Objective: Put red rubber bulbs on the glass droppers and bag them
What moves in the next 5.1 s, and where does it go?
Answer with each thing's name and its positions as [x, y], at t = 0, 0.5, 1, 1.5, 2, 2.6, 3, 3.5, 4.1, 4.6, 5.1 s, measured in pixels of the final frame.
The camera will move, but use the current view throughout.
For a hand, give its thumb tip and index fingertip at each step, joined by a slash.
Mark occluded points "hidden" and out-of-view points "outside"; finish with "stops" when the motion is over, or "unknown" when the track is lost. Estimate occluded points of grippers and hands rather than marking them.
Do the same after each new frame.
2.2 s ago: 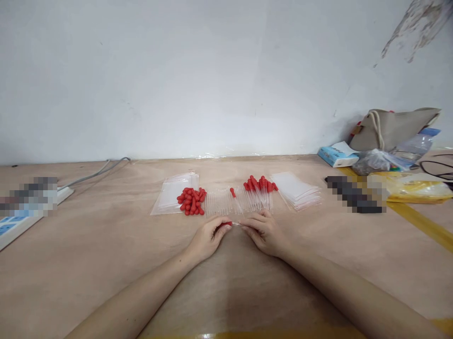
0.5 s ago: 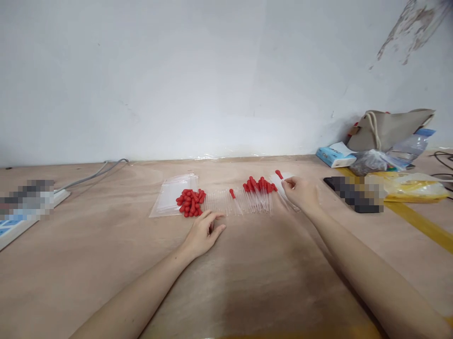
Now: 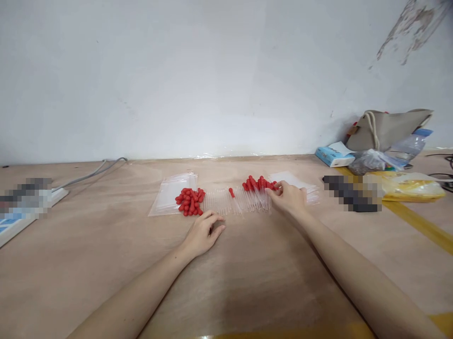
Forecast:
red rubber bulb: hidden hidden hidden hidden hidden hidden [198, 185] [226, 219] [227, 226] [227, 225] [223, 225]
clear glass dropper tube: hidden hidden hidden hidden [268, 199] [258, 200] [247, 211] [244, 217] [243, 225] stops
left hand: [223, 226]/[227, 222] [223, 226]/[227, 224] [223, 225]/[227, 224] [223, 226]/[227, 224] [214, 210]/[213, 208] [204, 189]/[202, 190] [205, 189]/[204, 185] [229, 223]/[221, 221] [231, 230]/[234, 227] [232, 229]/[234, 225] [230, 229]/[229, 226]
right hand: [270, 189]/[276, 189] [277, 190]/[278, 189] [271, 194]/[270, 196] [269, 193]/[271, 197] [269, 197]/[273, 198] [260, 200]/[259, 200] [250, 216]/[243, 211] [249, 221]/[243, 218] [247, 226]/[238, 224] [245, 226]/[239, 222] [248, 224]/[244, 226]

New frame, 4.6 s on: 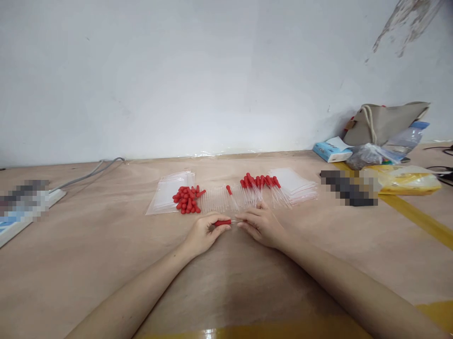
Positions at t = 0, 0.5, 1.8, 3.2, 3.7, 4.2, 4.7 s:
red rubber bulb: [224, 222] [220, 222] [275, 180] stops
clear glass dropper tube: [240, 221] [237, 221] [282, 192] [282, 190] hidden hidden hidden
left hand: [229, 226]/[231, 222] [227, 226]/[227, 223] [220, 219]/[219, 206] [222, 222]/[225, 219] stops
right hand: [242, 223]/[236, 219] [245, 221]/[241, 222] [279, 187]/[282, 192] [278, 190]/[287, 198] [264, 190]/[270, 195] [268, 193]/[265, 194] [260, 194]/[263, 197]

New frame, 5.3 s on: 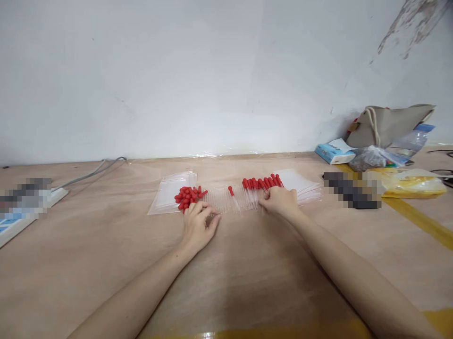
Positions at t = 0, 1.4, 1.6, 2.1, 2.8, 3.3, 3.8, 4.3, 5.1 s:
red rubber bulb: hidden [228, 221] [228, 221] [230, 229] [229, 232] [229, 221] [275, 177] stops
clear glass dropper tube: [261, 201] [244, 217] [242, 221] [242, 226] [242, 230] [246, 221] [283, 187] [283, 188] hidden
left hand: [217, 215]/[217, 215] [229, 222]/[233, 221] [229, 225]/[233, 222] [231, 229]/[236, 231] [233, 233]/[235, 236] [227, 227]/[232, 219] [227, 228]/[231, 226] stops
right hand: [265, 199]/[268, 201] [248, 220]/[246, 221] [247, 224]/[244, 224] [246, 225]/[240, 225] [245, 227]/[246, 232] [251, 220]/[249, 223] [282, 186]/[282, 190] [280, 187]/[283, 189] [263, 191]/[263, 192]

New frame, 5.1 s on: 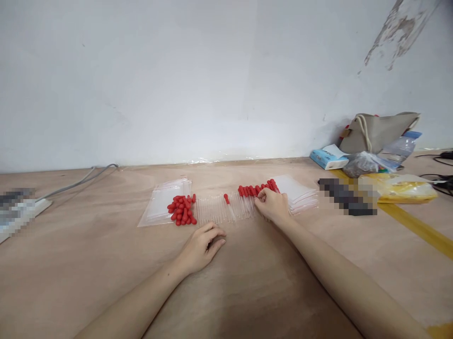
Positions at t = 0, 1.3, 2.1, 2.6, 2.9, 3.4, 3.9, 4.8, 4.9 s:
red rubber bulb: hidden hidden hidden hidden hidden [208, 209] [216, 235] [219, 245] [218, 241]
clear glass dropper tube: hidden [255, 203] [256, 190] [239, 231] [238, 232] [239, 228] [232, 232] [235, 243] [234, 239]
left hand: [223, 240]/[227, 238] [223, 240]/[228, 238] [214, 227]/[216, 228] [198, 195]/[191, 192] [198, 192]/[192, 187] [212, 211]/[212, 211] [219, 236]/[224, 235] [223, 245]/[227, 247] [223, 244]/[227, 243]
right hand: [259, 198]/[259, 199] [257, 203]/[262, 206] [260, 195]/[263, 204] [250, 231]/[253, 231] [244, 232]/[248, 230] [245, 228]/[248, 230] [242, 235]/[234, 233] [240, 240]/[233, 242] [239, 239]/[234, 241]

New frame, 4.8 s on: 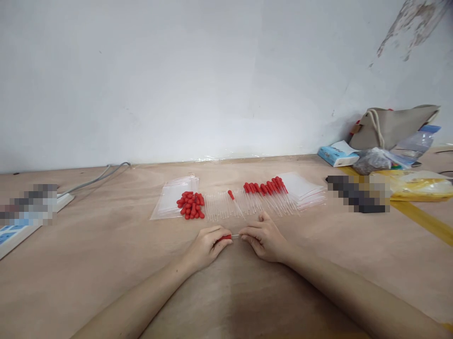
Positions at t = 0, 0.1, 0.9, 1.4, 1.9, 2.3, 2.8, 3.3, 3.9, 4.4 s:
red rubber bulb: [226, 237] [226, 234] [279, 182] [279, 181] hidden hidden hidden hidden hidden hidden
clear glass dropper tube: [241, 236] [240, 233] [286, 194] hidden hidden hidden hidden hidden hidden hidden
clear glass dropper tube: hidden hidden hidden hidden hidden hidden hidden hidden [255, 201] [259, 191]
left hand: [230, 238]/[234, 240] [230, 237]/[234, 237] [227, 234]/[232, 229] [227, 235]/[231, 231] [227, 235]/[232, 231] [227, 235]/[231, 231] [227, 235]/[231, 231] [226, 235]/[231, 231] [227, 235]/[231, 231] [221, 225]/[223, 226]
right hand: [246, 234]/[240, 236] [246, 233]/[240, 235] [279, 191]/[282, 193] [252, 192]/[258, 195] [258, 191]/[264, 197] [260, 197]/[266, 202] [262, 194]/[267, 201] [268, 191]/[273, 195] [259, 199]/[260, 202] [258, 191]/[261, 196]

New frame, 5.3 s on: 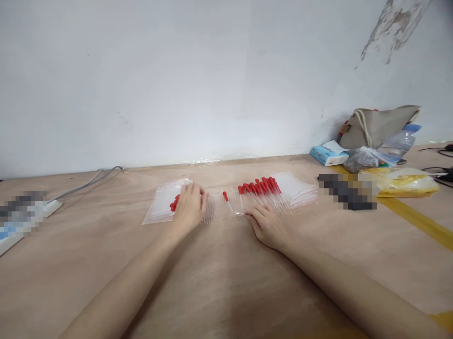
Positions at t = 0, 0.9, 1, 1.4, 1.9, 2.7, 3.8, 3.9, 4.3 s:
red rubber bulb: hidden [223, 228] [223, 230] [227, 236] [224, 237] [243, 198] hidden hidden hidden
clear glass dropper tube: [243, 214] [239, 227] [239, 229] [240, 232] [239, 235] [258, 207] hidden hidden hidden
left hand: [206, 197]/[205, 200] [226, 231]/[229, 229] [226, 231]/[230, 233] [228, 236]/[232, 240] [229, 238]/[230, 241] [225, 231]/[226, 219] [226, 235]/[231, 232] stops
right hand: [251, 217]/[244, 215] [246, 230]/[240, 229] [246, 231]/[239, 230] [247, 231]/[238, 230] [244, 234]/[239, 235] [259, 208]/[257, 211] [249, 194]/[252, 199] [247, 193]/[252, 197] [248, 192]/[252, 194]

